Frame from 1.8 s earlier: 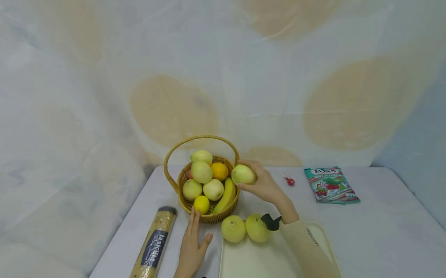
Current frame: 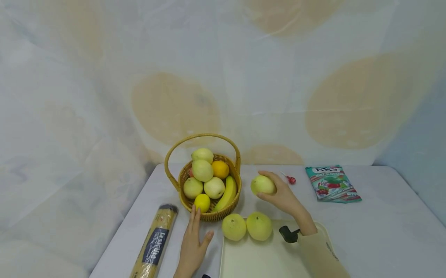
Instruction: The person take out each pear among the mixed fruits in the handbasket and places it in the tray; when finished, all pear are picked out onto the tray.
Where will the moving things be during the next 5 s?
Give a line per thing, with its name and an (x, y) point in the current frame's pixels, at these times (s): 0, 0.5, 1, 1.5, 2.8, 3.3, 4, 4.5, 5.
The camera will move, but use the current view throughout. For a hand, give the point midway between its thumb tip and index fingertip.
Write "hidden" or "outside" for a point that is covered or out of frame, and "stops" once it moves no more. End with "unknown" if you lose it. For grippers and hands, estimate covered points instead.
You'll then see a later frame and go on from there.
yellow-green pear: (263, 186) (268, 192) (272, 198) (276, 208) (284, 223) (287, 227) (284, 232) stops
right hand: (259, 183) (263, 188) (267, 194) (272, 202) (279, 210) (280, 212) (280, 207) (272, 191) (255, 180)

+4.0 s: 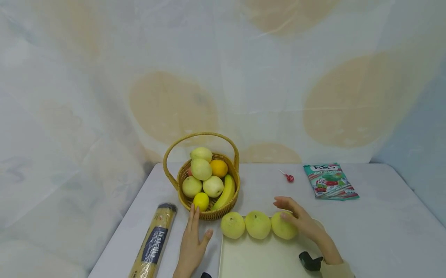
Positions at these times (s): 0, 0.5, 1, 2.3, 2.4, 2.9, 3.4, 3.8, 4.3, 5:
right hand: (278, 205) (270, 189) (253, 179) (238, 176) (238, 176) (238, 178) (236, 177) (232, 176) stops

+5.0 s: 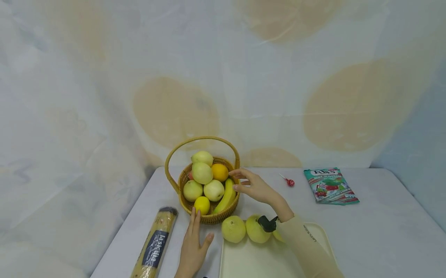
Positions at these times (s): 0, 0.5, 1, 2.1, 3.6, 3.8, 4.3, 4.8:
right hand: (231, 180) (231, 178) (231, 178) (230, 175) (226, 173) (226, 173) (223, 171) (222, 171)

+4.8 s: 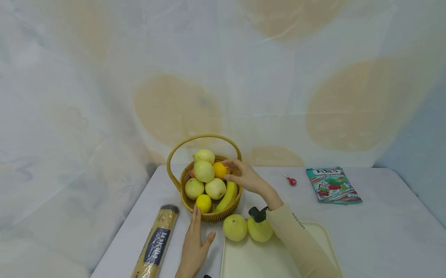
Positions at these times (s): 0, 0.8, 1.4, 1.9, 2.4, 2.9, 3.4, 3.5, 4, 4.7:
right hand: (224, 169) (218, 169) (217, 168) (215, 168) (212, 168) (209, 166) (207, 164) (206, 164) (204, 164) (200, 167)

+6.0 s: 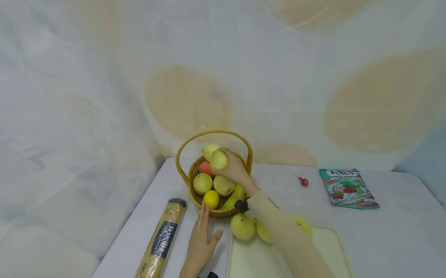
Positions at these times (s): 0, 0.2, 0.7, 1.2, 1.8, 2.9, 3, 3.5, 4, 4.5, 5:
yellow-green pear: (220, 161) (222, 160) (230, 162) (247, 164) (277, 171) (317, 207) (319, 212) (330, 227) (330, 235) stops
right hand: (216, 160) (219, 160) (226, 161) (242, 162) (271, 169) (311, 203) (313, 206) (324, 220) (323, 229) (319, 223) (309, 206)

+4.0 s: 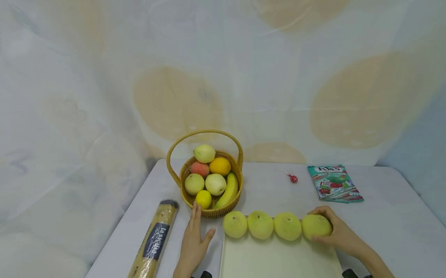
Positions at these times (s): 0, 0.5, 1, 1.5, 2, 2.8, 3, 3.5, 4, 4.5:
right hand: (311, 223) (308, 218) (298, 201) (263, 184) (240, 172) (220, 168) (216, 168) (210, 168) (209, 170) (207, 171)

